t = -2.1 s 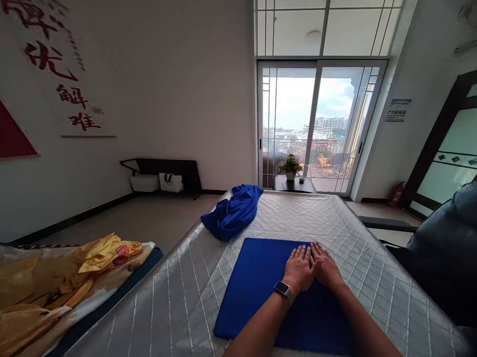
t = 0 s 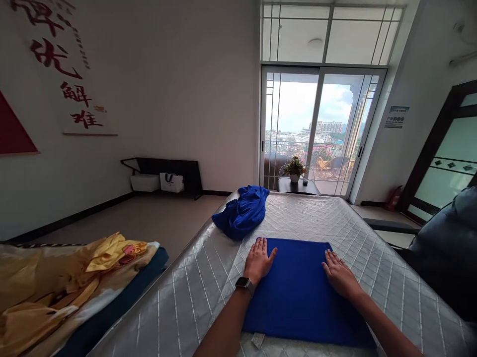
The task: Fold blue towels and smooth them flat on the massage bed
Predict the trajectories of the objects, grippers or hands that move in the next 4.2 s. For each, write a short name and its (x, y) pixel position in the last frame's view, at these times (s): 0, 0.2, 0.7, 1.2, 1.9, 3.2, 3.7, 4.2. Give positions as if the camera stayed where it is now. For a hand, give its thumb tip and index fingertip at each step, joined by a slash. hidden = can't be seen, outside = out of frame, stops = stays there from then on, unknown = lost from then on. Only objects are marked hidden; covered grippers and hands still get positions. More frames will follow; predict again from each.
left hand: (276, 249)/(267, 238) (276, 249)/(266, 239) (275, 249)/(266, 239) (318, 261)/(310, 247) (343, 272)/(331, 256) (304, 265)/(292, 251) (281, 264)/(272, 250) (275, 264)/(265, 250)

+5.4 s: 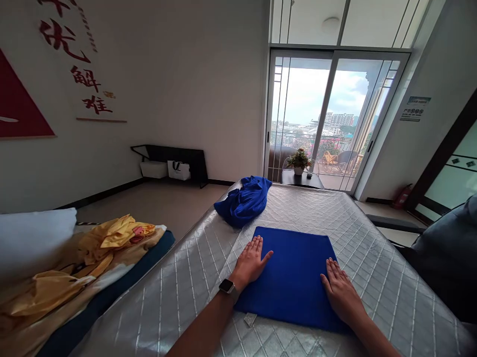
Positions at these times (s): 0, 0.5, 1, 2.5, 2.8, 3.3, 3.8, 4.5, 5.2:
left hand: (271, 252)/(263, 238) (320, 286)/(312, 261) (337, 291)/(326, 265) (268, 281)/(258, 258) (267, 281)/(260, 257) (283, 289)/(280, 261) (347, 313)/(336, 279) (283, 290)/(273, 265) (269, 288)/(258, 263)
right hand: (324, 278)/(326, 262) (322, 278)/(325, 261) (325, 280)/(324, 263) (329, 289)/(330, 272) (326, 304)/(330, 282) (325, 303)/(330, 281) (328, 310)/(324, 285) (327, 306)/(328, 284) (327, 305)/(327, 284)

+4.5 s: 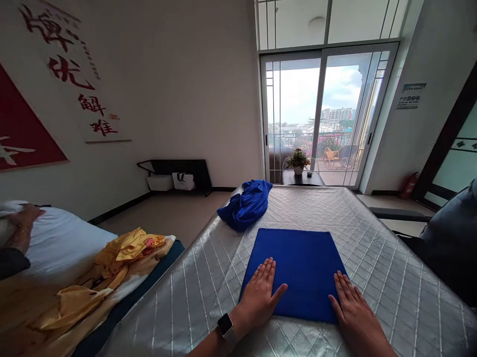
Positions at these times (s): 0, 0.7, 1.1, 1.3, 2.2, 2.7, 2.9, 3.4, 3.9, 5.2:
left hand: (286, 287)/(276, 263) (273, 286)/(262, 263) (271, 287)/(262, 262) (271, 287)/(262, 262) (281, 272)/(270, 254) (331, 266)/(322, 248) (325, 267)/(315, 249) (290, 258)/(279, 243) (272, 253)/(262, 239) (272, 254)/(263, 239)
right hand: (332, 300)/(332, 279) (332, 299)/(332, 278) (323, 264)/(326, 250) (322, 265)/(326, 251) (323, 265)/(326, 250) (324, 266)/(324, 252) (323, 265)/(326, 251) (324, 265)/(326, 251) (325, 266)/(326, 251) (319, 243)/(322, 233)

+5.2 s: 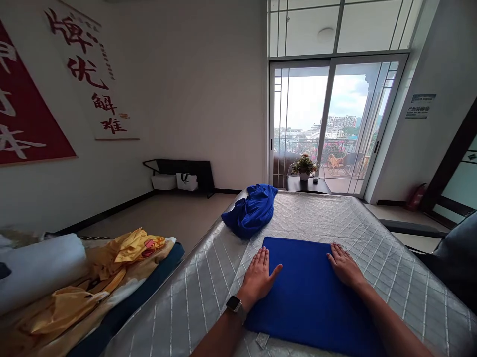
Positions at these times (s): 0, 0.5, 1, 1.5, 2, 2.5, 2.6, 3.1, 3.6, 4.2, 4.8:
left hand: (280, 266)/(269, 249) (280, 267)/(270, 250) (312, 260)/(298, 244) (344, 259)/(334, 245) (326, 255)/(316, 241) (291, 246)/(283, 236) (287, 245)/(279, 235) (283, 243)/(274, 234) (282, 242)/(272, 234) (336, 249)/(333, 243) (307, 235)/(306, 234)

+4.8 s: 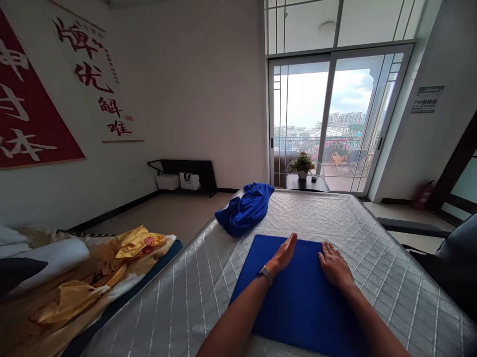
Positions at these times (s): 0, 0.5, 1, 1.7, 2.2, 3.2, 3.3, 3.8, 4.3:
left hand: (295, 234)/(296, 232) (271, 240)/(264, 232) (274, 243)/(264, 233) (325, 265)/(314, 247) (275, 249)/(264, 238) (273, 249)/(263, 238) (273, 249)/(263, 238) (273, 250)/(265, 237) (311, 267)/(303, 248)

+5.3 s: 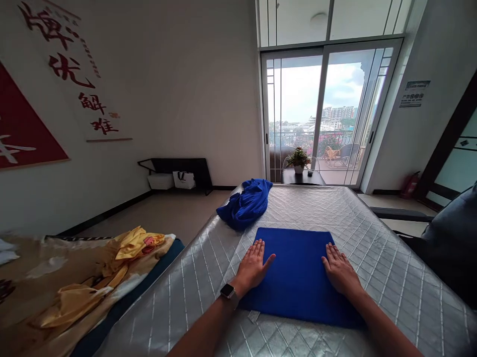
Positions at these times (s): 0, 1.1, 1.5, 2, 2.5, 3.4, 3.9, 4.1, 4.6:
left hand: (273, 257)/(263, 242) (274, 256)/(264, 242) (301, 274)/(293, 252) (325, 289)/(317, 263) (270, 289)/(265, 264) (283, 292)/(275, 266) (346, 309)/(336, 276) (312, 295)/(307, 268) (266, 281)/(259, 259)
right hand: (325, 260)/(327, 247) (329, 280)/(330, 263) (328, 279)/(329, 262) (329, 281)/(329, 263) (329, 280)/(329, 263) (332, 307)/(333, 285) stops

